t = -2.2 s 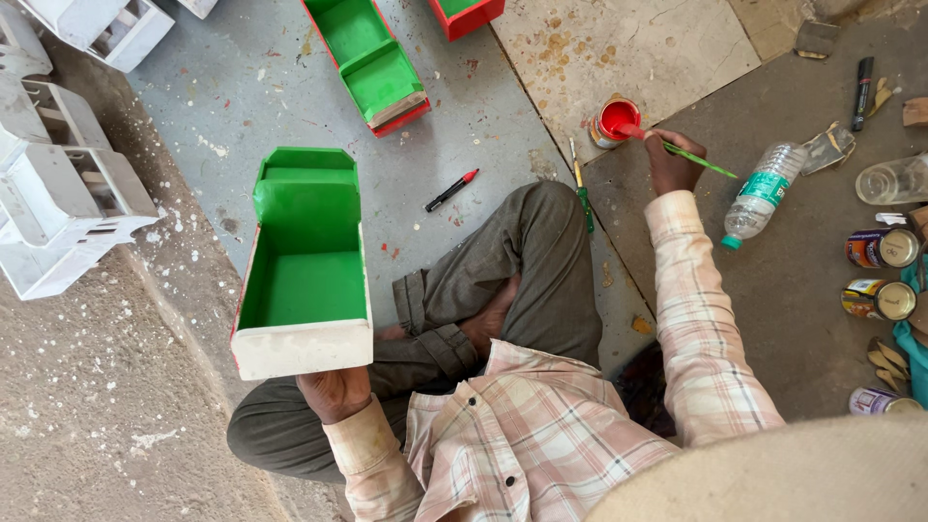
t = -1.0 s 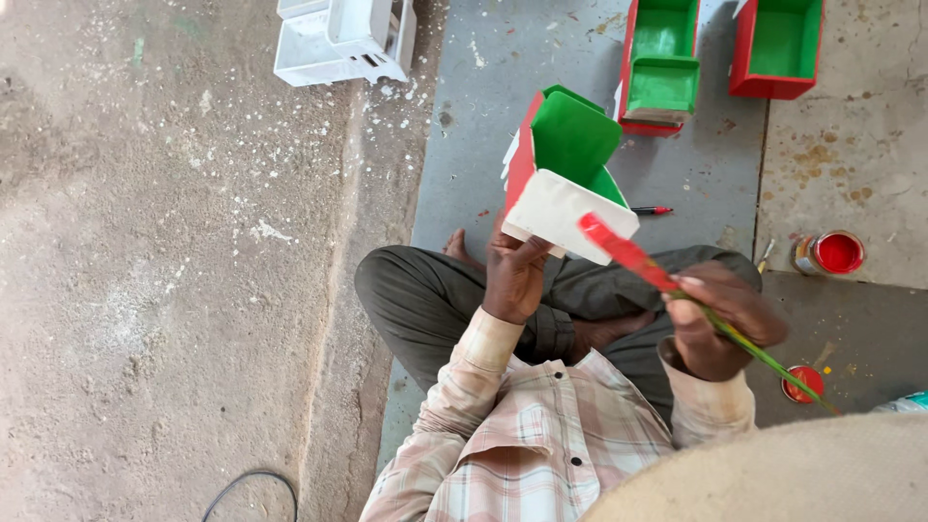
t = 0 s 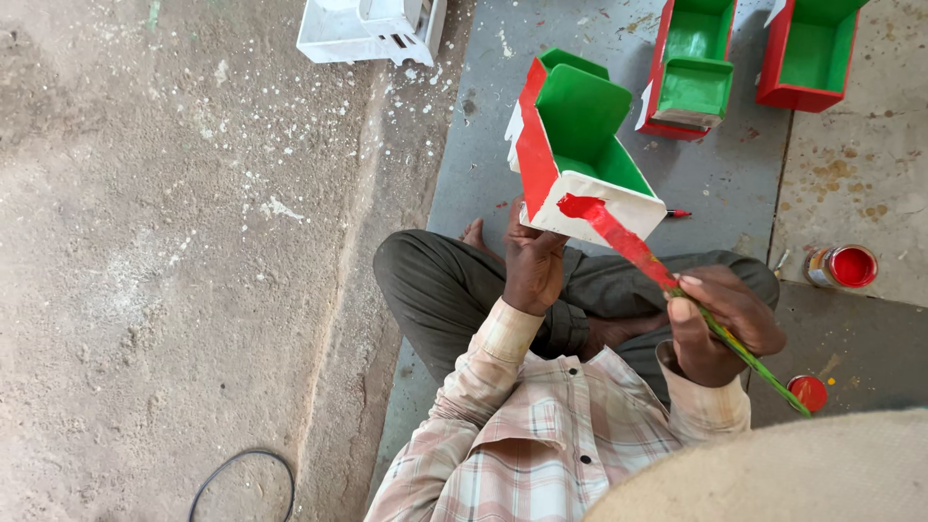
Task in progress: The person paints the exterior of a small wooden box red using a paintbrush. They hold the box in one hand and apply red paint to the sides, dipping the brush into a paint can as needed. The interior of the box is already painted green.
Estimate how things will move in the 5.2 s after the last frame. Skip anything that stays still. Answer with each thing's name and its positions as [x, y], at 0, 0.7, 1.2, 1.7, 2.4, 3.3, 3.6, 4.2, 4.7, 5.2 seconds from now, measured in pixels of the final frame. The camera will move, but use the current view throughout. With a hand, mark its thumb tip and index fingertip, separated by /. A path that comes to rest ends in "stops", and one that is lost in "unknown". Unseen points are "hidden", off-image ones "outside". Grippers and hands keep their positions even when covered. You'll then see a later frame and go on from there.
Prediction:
paintbrush with green handle and red tip: [689, 302] [664, 301] [661, 298] [661, 303] [630, 315] [670, 311] [670, 310] [669, 303] [684, 304] [683, 296]
right hand: [670, 295]/[685, 278] [645, 292]/[660, 272] [638, 288]/[652, 271] [642, 290]/[656, 273] [612, 300]/[622, 284] [653, 301]/[666, 285] [651, 297]/[665, 282] [657, 297]/[671, 279] [671, 293]/[687, 278] [664, 279]/[680, 264]

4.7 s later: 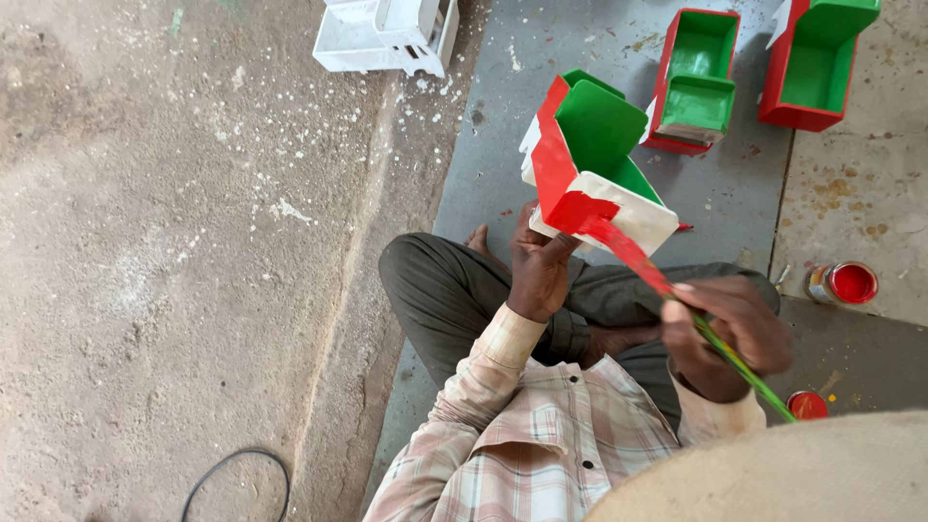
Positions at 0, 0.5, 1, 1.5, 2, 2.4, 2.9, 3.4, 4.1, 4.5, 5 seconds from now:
paintbrush with green handle and red tip: [687, 312] [686, 304] [688, 294] [686, 288] [693, 291] [699, 294] [703, 304] [720, 317] [706, 315] [695, 330] [695, 320]
right hand: [675, 300]/[690, 286] [668, 286]/[683, 272] [667, 283]/[684, 266] [664, 277]/[682, 260] [672, 277]/[690, 261] [681, 282]/[697, 265] [686, 291]/[704, 277] [705, 311]/[729, 297] [684, 295]/[697, 281] [673, 316]/[696, 304] [670, 302]/[681, 291]

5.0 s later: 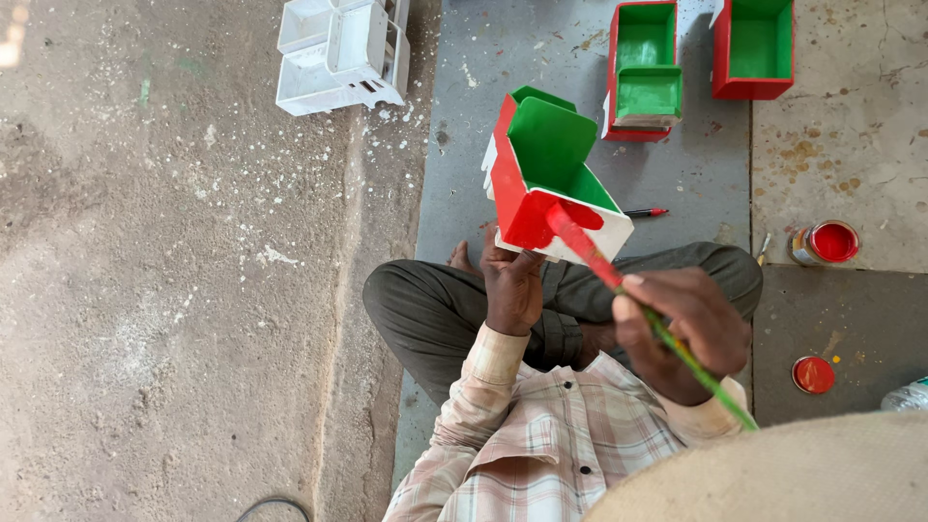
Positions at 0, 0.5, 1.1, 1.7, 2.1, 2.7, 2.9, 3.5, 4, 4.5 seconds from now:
wooden toy truck body with green interior: [551, 174] [551, 174] [549, 171] [546, 171] [545, 174] [516, 198] [515, 198] [513, 199] [510, 192] [533, 177]
paintbrush with green handle and red tip: [650, 315] [658, 333] [679, 323] [602, 338] [699, 334] [914, 323] [907, 312] [867, 299] [880, 317] [820, 315]
left hand: [536, 242]/[521, 219] [538, 243]/[518, 216] [537, 238]/[520, 211] [531, 238]/[516, 214] [533, 240]/[515, 216] [511, 257]/[499, 234] [507, 261]/[495, 235] [501, 260]/[492, 238] [506, 259]/[498, 230] [531, 245]/[514, 215]
right hand: [624, 300]/[632, 288] [631, 329]/[649, 312] [659, 310]/[674, 297] [585, 325]/[594, 313] [708, 343]/[721, 327] [898, 277]/[905, 279] [885, 271]/[888, 272] [850, 267]/[852, 270] [878, 286]/[875, 287] [825, 308]/[818, 295]

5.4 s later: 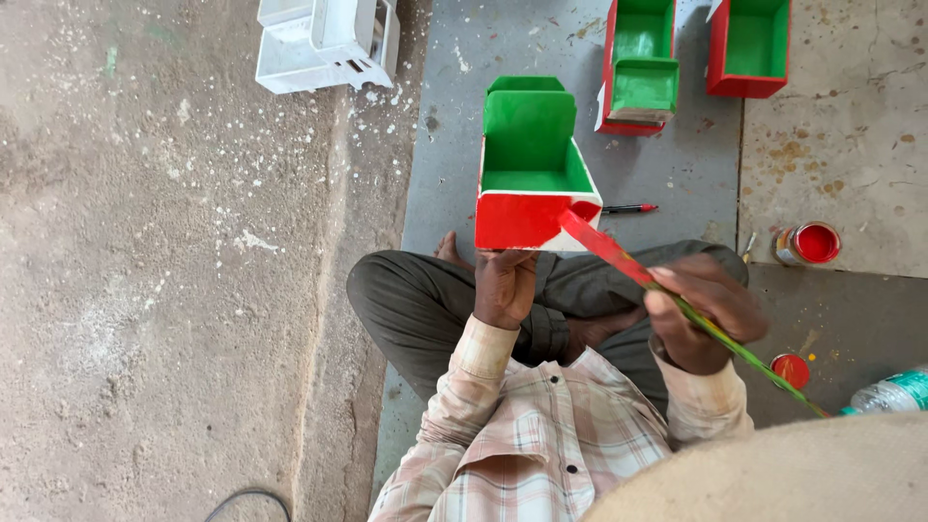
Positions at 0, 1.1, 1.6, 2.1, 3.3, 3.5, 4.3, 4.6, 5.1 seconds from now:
paintbrush with green handle and red tip: [684, 307] [705, 295] [694, 316] [689, 309] [706, 313] [692, 317] [705, 314] [709, 316] [721, 313]
right hand: [662, 296]/[672, 275] [681, 277]/[690, 260] [677, 302]/[690, 285] [668, 300]/[679, 281] [690, 302]/[699, 287] [664, 302]/[674, 285] [675, 295]/[684, 281] [678, 301]/[688, 286] [693, 298]/[699, 278]

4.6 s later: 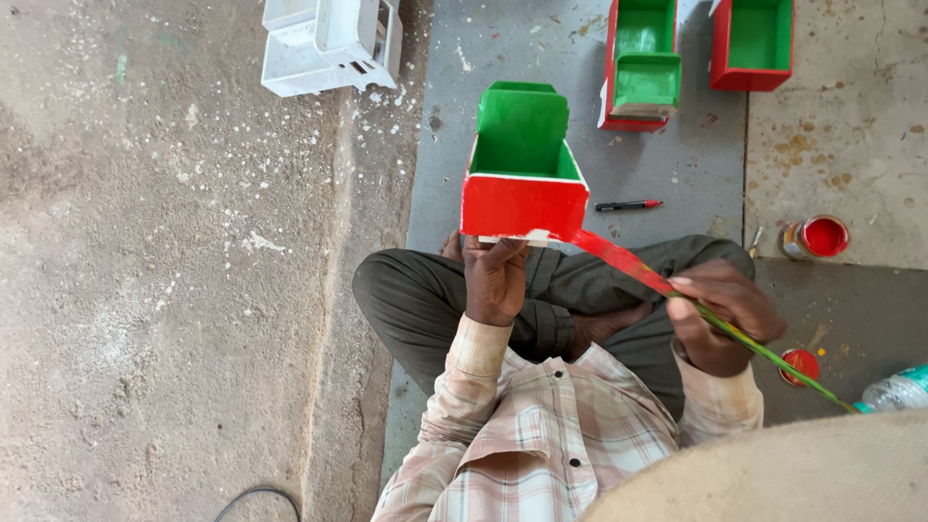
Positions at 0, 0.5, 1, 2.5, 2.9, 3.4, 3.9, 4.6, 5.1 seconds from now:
paintbrush with green handle and red tip: [708, 313] [720, 310] [712, 287] [670, 313] [669, 331] [646, 329] [639, 336] [629, 315] [643, 314]
left hand: [516, 232]/[498, 201] [516, 233]/[501, 203] [517, 234]/[501, 204] [525, 233]/[500, 209] [527, 233]/[502, 213] stops
right hand: [677, 298]/[686, 283] [691, 296]/[697, 276] [688, 281]/[694, 260] [646, 295]/[655, 278] [656, 324]/[671, 310] [630, 318]/[640, 303] [619, 321]/[632, 307] [609, 301]/[616, 289] [626, 301]/[633, 287]

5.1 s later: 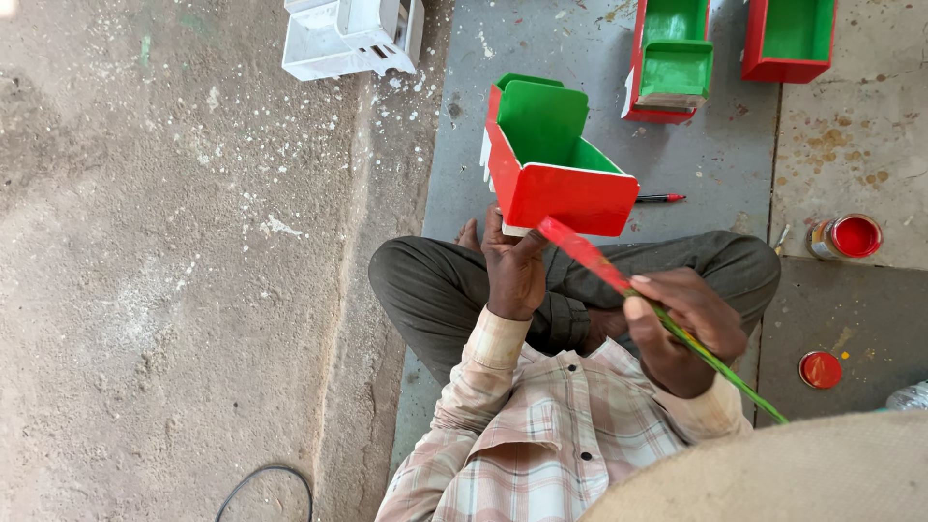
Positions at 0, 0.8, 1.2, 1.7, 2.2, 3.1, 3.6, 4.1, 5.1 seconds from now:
wooden toy truck body with green interior: [554, 157] [554, 160] [560, 165] [531, 159] [536, 161] [566, 164] [640, 158] [687, 176] [714, 168]
paintbrush with green handle and red tip: [658, 315] [707, 298] [690, 297] [733, 316] [726, 308] [764, 278] [741, 267] [740, 298] [767, 289]
left hand: [543, 226]/[523, 207] [550, 233]/[527, 210] [548, 234]/[527, 209] [516, 225]/[511, 197] [480, 229]/[490, 204] [494, 226]/[500, 205] [550, 220]/[561, 200] [577, 224]/[592, 207] [583, 200]/[596, 190]
right hand: [641, 301]/[649, 287] [695, 282]/[699, 266] [660, 273]/[666, 255] [723, 310]/[726, 292] [717, 304]/[713, 287] [765, 258]/[772, 246] [711, 236]/[752, 242] [733, 264]/[744, 253] [748, 269]/[760, 247]

